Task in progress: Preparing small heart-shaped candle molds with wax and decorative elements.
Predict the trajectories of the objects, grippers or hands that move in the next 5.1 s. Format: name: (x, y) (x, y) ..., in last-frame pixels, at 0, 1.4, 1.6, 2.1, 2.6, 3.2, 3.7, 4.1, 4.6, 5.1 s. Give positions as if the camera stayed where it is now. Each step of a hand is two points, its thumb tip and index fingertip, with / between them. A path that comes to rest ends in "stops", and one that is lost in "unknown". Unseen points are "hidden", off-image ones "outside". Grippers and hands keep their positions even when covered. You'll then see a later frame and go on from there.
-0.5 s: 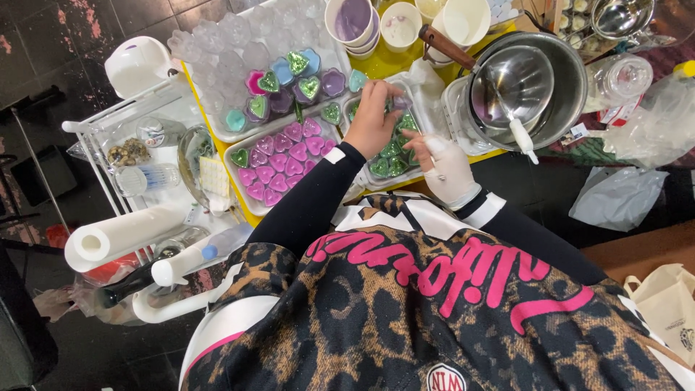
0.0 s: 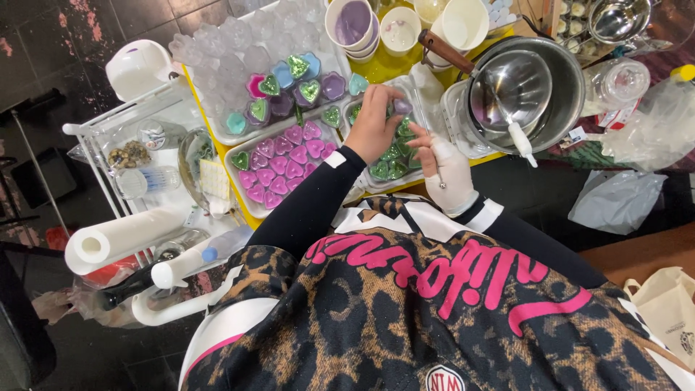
thin metal stirring rod: (430, 147) (422, 94) (417, 80) (423, 73) (421, 62) (424, 60) (421, 69) (421, 71) (413, 73) (399, 86)
teal heart-shaped candle mold: (400, 106) (375, 119) (367, 129) (373, 138) (383, 145) (381, 145) hidden hidden hidden (381, 101)
green glitter heart-shaped candle mold: hidden (402, 102) (402, 102) (402, 102) (402, 102) (402, 102) (402, 102) (400, 100) (393, 102) (399, 134)
left hand: (399, 118)/(398, 95) (359, 115)/(370, 100) (351, 126)/(361, 110) (356, 139)/(366, 121) (375, 153)/(379, 129) (383, 157)/(377, 133) (406, 114)/(396, 92) (407, 112)/(397, 90) (389, 98)/(390, 82) (385, 135)/(399, 115)
right hand: (417, 148)/(409, 146) (415, 129)/(414, 117) (422, 115)/(411, 104) (433, 110)/(417, 98) (430, 109)/(416, 88) (426, 114)/(415, 82) (421, 133)/(411, 100) (421, 140)/(412, 109) (420, 140)/(407, 109) (395, 150)/(391, 115)

